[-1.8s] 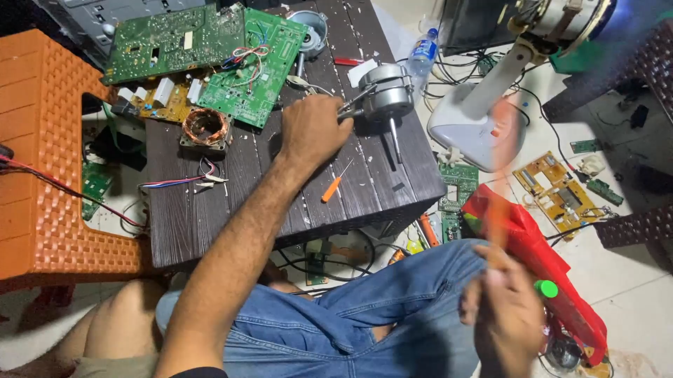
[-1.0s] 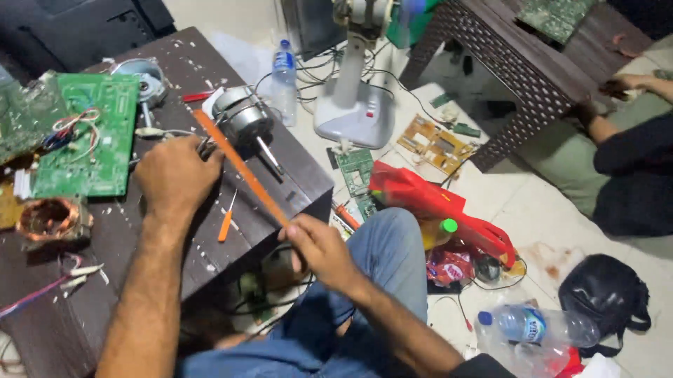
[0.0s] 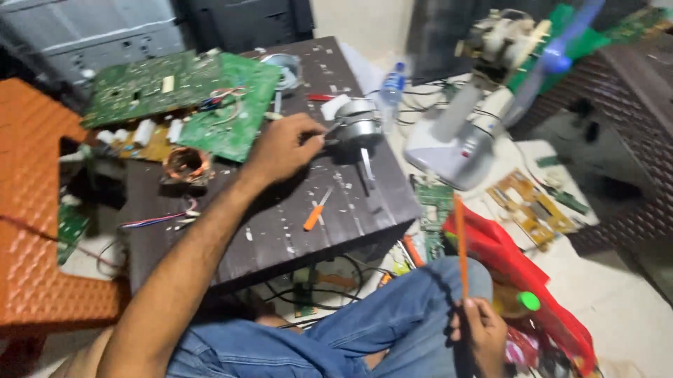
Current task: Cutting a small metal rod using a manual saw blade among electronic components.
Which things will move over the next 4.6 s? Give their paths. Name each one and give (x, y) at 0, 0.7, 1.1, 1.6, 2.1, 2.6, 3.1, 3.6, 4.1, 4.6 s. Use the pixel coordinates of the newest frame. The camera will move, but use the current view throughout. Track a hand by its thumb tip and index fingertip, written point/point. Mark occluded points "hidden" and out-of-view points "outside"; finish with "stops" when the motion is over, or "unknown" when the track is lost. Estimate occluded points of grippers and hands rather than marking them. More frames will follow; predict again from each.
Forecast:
orange hacksaw blade: (462, 250) (464, 245) (461, 245) (459, 241) (457, 237) (457, 237) (458, 234) (455, 235) stops
metal rod with motor rotor: (322, 133) (310, 136) (303, 129) (290, 148) (299, 179) (272, 166) (258, 145) (272, 165) (295, 176) (291, 170)
left hand: (316, 140)/(322, 134) (312, 138)/(313, 136) (304, 131)/(306, 131) (289, 153)/(290, 156) (301, 179)/(301, 178) (279, 151)/(289, 149) (257, 128)/(266, 123) (282, 144)/(287, 142) (298, 169)/(296, 175) (295, 160)/(281, 167)
right hand: (469, 304)/(458, 307) (463, 296)/(459, 301) (461, 295)/(457, 299) (459, 292)/(456, 298) (458, 288)/(457, 292) (459, 291)/(457, 293) (461, 288)/(462, 291) (458, 287)/(457, 291) stops

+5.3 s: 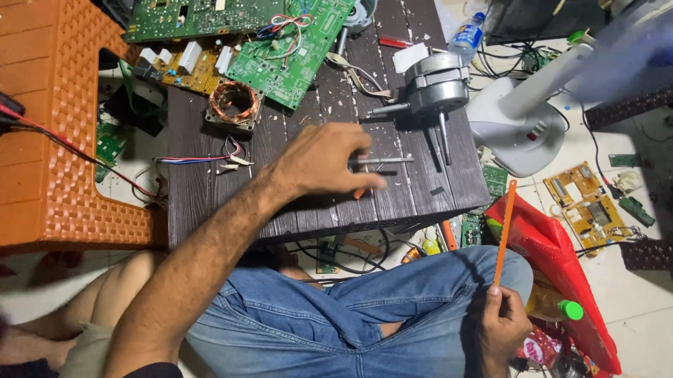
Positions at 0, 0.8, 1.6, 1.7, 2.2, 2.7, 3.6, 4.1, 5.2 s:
orange hacksaw blade: (505, 235) (507, 233) (387, 172) (384, 173) (380, 175) (372, 159) (369, 139) (369, 148) (377, 169)
metal rod with motor rotor: (360, 161) (370, 192) (376, 204) stops
left hand: (384, 183)/(354, 164) (382, 193)/(371, 182) (379, 207)/(366, 204) (381, 210)/(365, 208) (373, 212)/(370, 207) (374, 215)/(369, 214) (369, 207)/(366, 213) (371, 206)/(366, 213) (369, 207)/(359, 209)
right hand: (494, 290)/(491, 293) (495, 293)/(491, 296) (399, 264)/(403, 229) (400, 268)/(401, 233) (397, 269)/(395, 233) (394, 251)/(390, 215) (383, 233)/(381, 190) (392, 245)/(388, 201) (399, 267)/(399, 224)

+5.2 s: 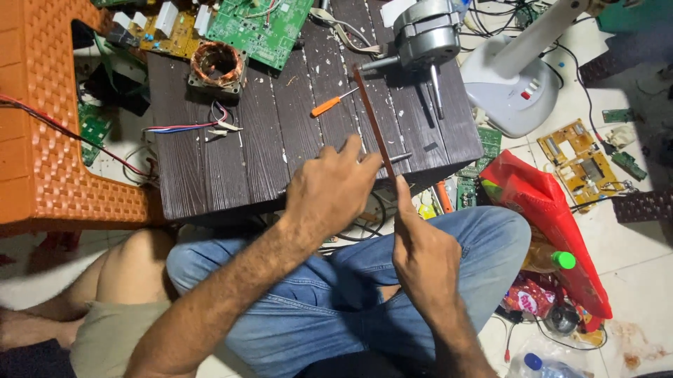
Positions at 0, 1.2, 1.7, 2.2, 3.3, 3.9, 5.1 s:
orange hacksaw blade: (375, 123) (362, 96) (361, 90) (346, 87) (368, 120) (360, 80) (358, 73)
metal rod with motor rotor: (379, 163) (375, 139) (378, 144) (356, 126) (366, 134) (370, 138) (369, 125)
left hand: (369, 162)/(358, 166) (365, 141)/(352, 143) (366, 145)/(355, 149) (351, 125)/(340, 128) (362, 132)/(351, 133) (367, 140)/(357, 136) (363, 124)/(362, 115)
right hand: (401, 222)/(399, 179) (397, 193)/(388, 146) (403, 192)/(392, 145) (384, 178)/(372, 129) (392, 221)/(390, 177) (388, 187)/(383, 139) (396, 165)/(385, 116)

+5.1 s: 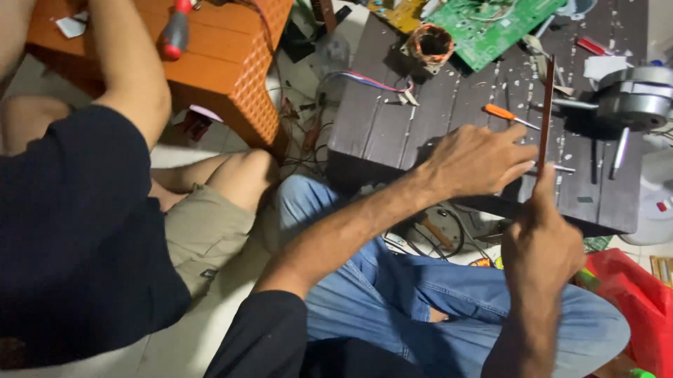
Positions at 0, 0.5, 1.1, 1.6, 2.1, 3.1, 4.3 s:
orange hacksaw blade: (547, 116) (551, 94) (552, 112) (548, 105) (548, 94) (539, 129) (540, 133)
left hand: (524, 161)/(526, 153) (523, 155)/(521, 152) (524, 162)/(516, 163) (517, 169)/(508, 167) (514, 164)/(507, 164) (527, 162)/(508, 161) (529, 165)/(510, 168)
right hand: (529, 213)/(549, 164) (535, 169)/(554, 130) (522, 221)/(547, 169) (516, 198)/(544, 149) (524, 191)/(540, 143) (520, 237)/(545, 187) (513, 248)/(539, 192)

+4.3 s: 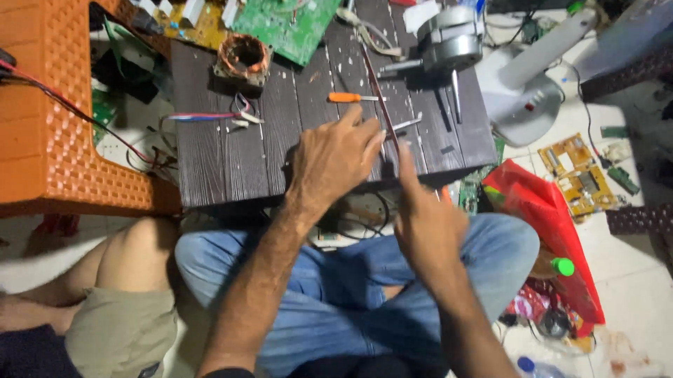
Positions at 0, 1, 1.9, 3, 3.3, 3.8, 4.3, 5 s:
orange hacksaw blade: (380, 94) (379, 92) (392, 99) (375, 73) (372, 64) (376, 67) (380, 94) (382, 90)
right hand: (406, 207)/(403, 148) (409, 211)/(403, 152) (415, 213)/(410, 156) (402, 183)/(396, 127) (399, 171)/(394, 118) (403, 177)/(395, 122) (417, 213)/(407, 154) (411, 189)/(405, 144)

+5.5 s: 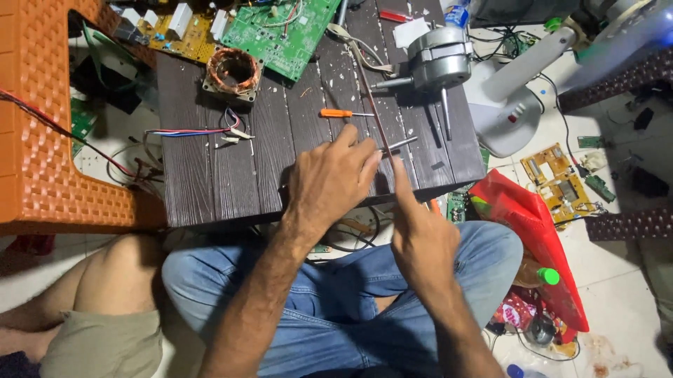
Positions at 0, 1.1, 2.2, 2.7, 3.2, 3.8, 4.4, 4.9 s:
orange hacksaw blade: (373, 107) (371, 86) (383, 136) (375, 112) (356, 82) (375, 105) (538, 90) hidden
right hand: (403, 211)/(396, 160) (397, 190)/(393, 138) (417, 235)/(411, 186) (402, 216)/(397, 158) (390, 181)/(380, 131) (406, 215)/(396, 164) (482, 241)/(517, 188) (564, 350)/(548, 316)

